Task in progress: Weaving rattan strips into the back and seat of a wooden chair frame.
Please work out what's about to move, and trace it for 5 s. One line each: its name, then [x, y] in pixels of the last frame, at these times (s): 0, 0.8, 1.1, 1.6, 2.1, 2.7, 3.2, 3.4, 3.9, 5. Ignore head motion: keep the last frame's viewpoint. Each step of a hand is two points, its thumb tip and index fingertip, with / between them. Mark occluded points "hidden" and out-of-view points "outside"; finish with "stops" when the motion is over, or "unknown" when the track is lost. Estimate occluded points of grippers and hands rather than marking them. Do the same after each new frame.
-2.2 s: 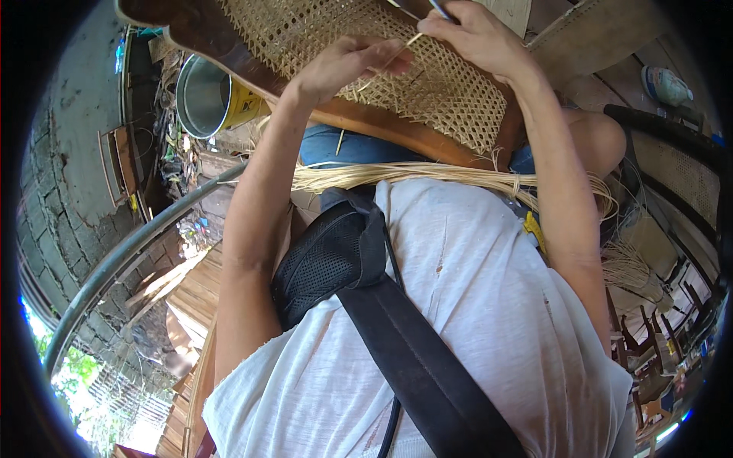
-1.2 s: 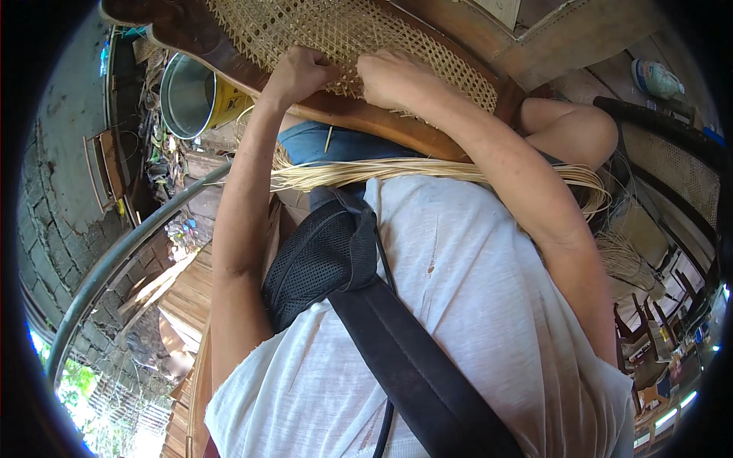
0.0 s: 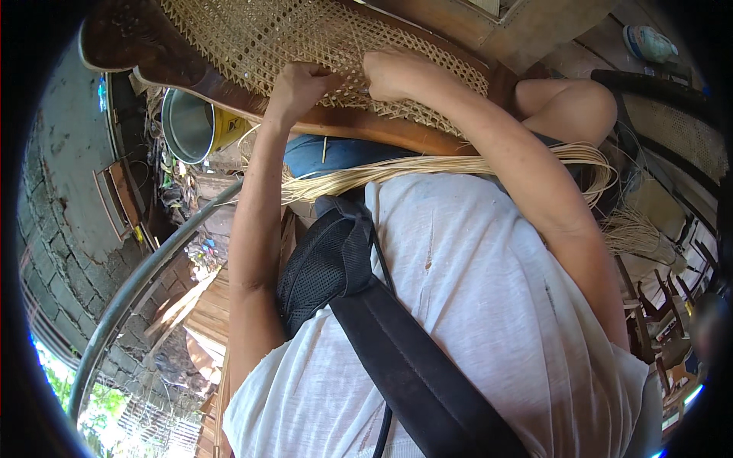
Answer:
thin rattan strip: [344, 78] [350, 85] [379, 79] [363, 70] [358, 81] [382, 79] [337, 96] [393, 79] outside [365, 84]
small metal weaving tool: hidden hidden hidden [386, 77] hidden hidden [391, 73] [471, 54] [511, 54] [387, 82]
left hand: [341, 78]/[331, 80] [350, 85]/[341, 84] [350, 87]/[346, 83] [354, 68]/[355, 71] [352, 77]/[346, 79] [339, 91]/[335, 86] [286, 112]/[280, 110] [304, 102]/[294, 104] [423, 4]/[428, 23] [368, 77]/[354, 74]
right hand: [384, 83]/[381, 83] [381, 88]/[382, 87] [414, 66]/[426, 55] [387, 74]/[402, 70] [383, 77]/[380, 71] [428, 64]/[438, 58] [398, 77]/[401, 70] [462, 60]/[467, 58] [475, 31]/[470, 32] [399, 84]/[400, 81]

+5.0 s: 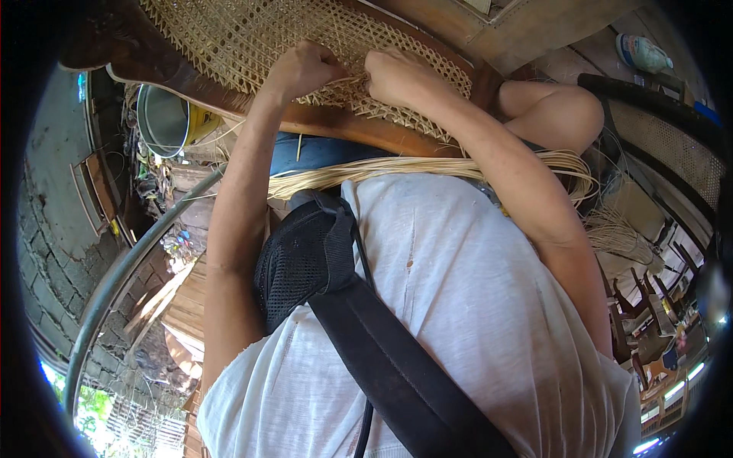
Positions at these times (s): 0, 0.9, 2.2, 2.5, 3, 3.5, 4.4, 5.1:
thin rattan strip: [344, 79] [398, 49] [354, 66] [367, 72] [372, 73] [408, 48] [390, 70] [380, 79]
left hand: [347, 72]/[333, 68] [382, 57]/[381, 60] [352, 63]/[341, 70] [362, 69]/[348, 66] [365, 75]/[357, 69] [398, 49]/[392, 56] [382, 70]/[371, 66] [351, 82]/[346, 78]
right hand: [379, 81]/[380, 77] [422, 52]/[448, 50] [391, 70]/[383, 61] [395, 71]/[390, 66] [400, 70]/[399, 68] [431, 49]/[450, 50] [421, 67]/[425, 61] [422, 74]/[425, 71]

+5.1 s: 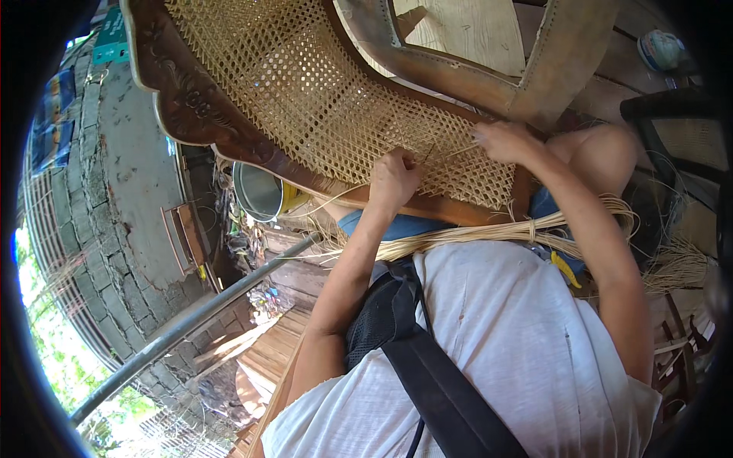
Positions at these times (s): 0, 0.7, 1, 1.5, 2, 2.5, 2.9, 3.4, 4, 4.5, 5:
thin rattan strip: [441, 158] [484, 119] [448, 118] [445, 143] [455, 148] [462, 140] [452, 146] [476, 146] [470, 145] [468, 135] [464, 143]
small metal weaving tool: hidden [522, 106] [499, 138] [464, 152] hidden hidden hidden hidden [499, 119] [489, 139] hidden
left hand: [417, 164]/[413, 160] [466, 125]/[469, 132] [441, 119]/[437, 123] [437, 139]/[427, 137] [450, 145]/[441, 139] [458, 138]/[451, 139] [452, 144]/[444, 144] [456, 142]/[455, 131] [447, 150]/[445, 148] [464, 133]/[457, 132] [456, 138]/[446, 135]
right hand: [475, 148]/[478, 144] [493, 97]/[492, 103] [483, 140]/[490, 132] [474, 149]/[473, 148] [476, 147]/[482, 142] [489, 147]/[488, 145] [475, 144]/[474, 142] [501, 132]/[513, 126] [502, 131]/[504, 126] [487, 142]/[499, 140] [485, 144]/[482, 138]

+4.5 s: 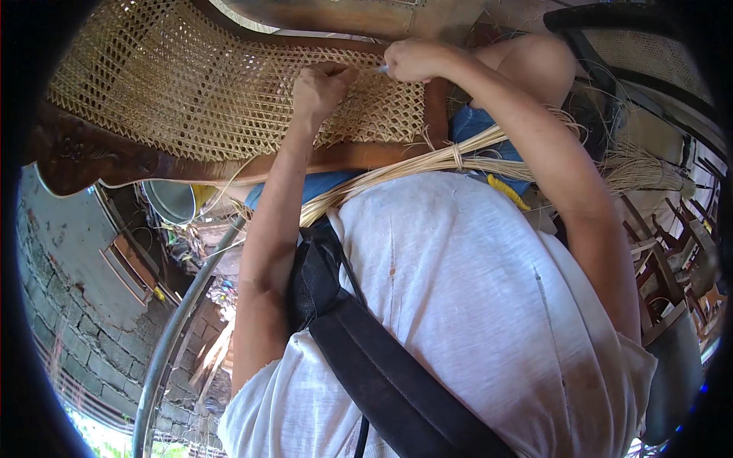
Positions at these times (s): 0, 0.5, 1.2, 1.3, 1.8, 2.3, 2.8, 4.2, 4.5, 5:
thin rattan strip: [360, 70] [358, 80] [404, 42] [395, 38] [367, 77] [401, 61] [379, 65] [384, 66] [403, 64] [410, 53]
left hand: [355, 69]/[347, 71] [347, 77]/[337, 77] [383, 59]/[383, 53] [390, 43]/[389, 46] [364, 71]/[353, 73] [367, 67]/[364, 67] [371, 63]/[358, 65] [386, 65]/[383, 60] [401, 66]/[391, 60] [404, 55]/[401, 55]
right hand: [385, 72]/[399, 68] [382, 75]/[378, 69] [426, 31]/[448, 22] [416, 37]/[434, 31] [389, 68]/[385, 61] [436, 38]/[447, 31] [410, 59]/[407, 52] [408, 62]/[407, 56] [420, 59]/[428, 62] [431, 40]/[449, 31]

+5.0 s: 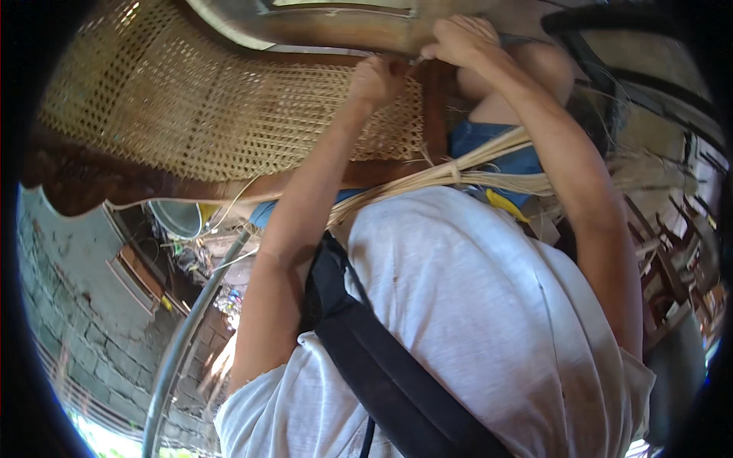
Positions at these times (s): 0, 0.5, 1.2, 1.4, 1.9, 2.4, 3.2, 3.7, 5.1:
small metal weaving tool: hidden hidden [420, 73] [421, 78] [437, 80] [443, 73] [441, 69] [439, 67] [418, 76]
right hand: [433, 52]/[451, 42] [429, 67]/[425, 59] [430, 68]/[427, 63] [428, 69]/[424, 61] [419, 83]/[428, 78] [416, 79]/[426, 75] [421, 80]/[436, 77] [420, 82]/[434, 77] [431, 64]/[430, 58]

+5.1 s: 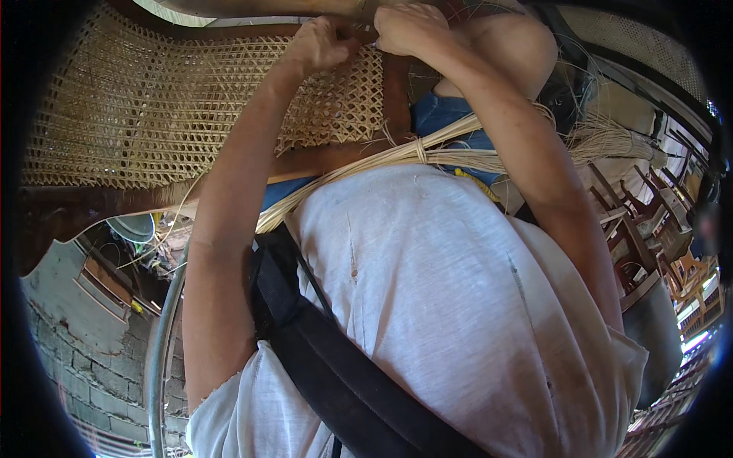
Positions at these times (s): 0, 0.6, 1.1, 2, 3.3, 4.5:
thin rattan strip: [361, 46] [370, 46] [390, 46] [376, 34] [367, 39] [361, 34]
small metal weaving tool: [373, 45] [412, 30] [454, 19] [352, 23] [358, 24] [352, 27]
yellow-handled pliers: [474, 182] [474, 182] [474, 182] [538, 221] [414, 50] [467, 19]
left hand: [353, 45]/[350, 39] [360, 49]/[354, 38] outside/[389, 6] [365, 29]/[358, 28] [366, 42]/[352, 38] [360, 39]/[340, 42]
right hand: [389, 31]/[388, 25] [383, 39]/[389, 40] outside [547, 243]/[513, 202] [391, 50]/[399, 58] [433, 22]/[437, 25]

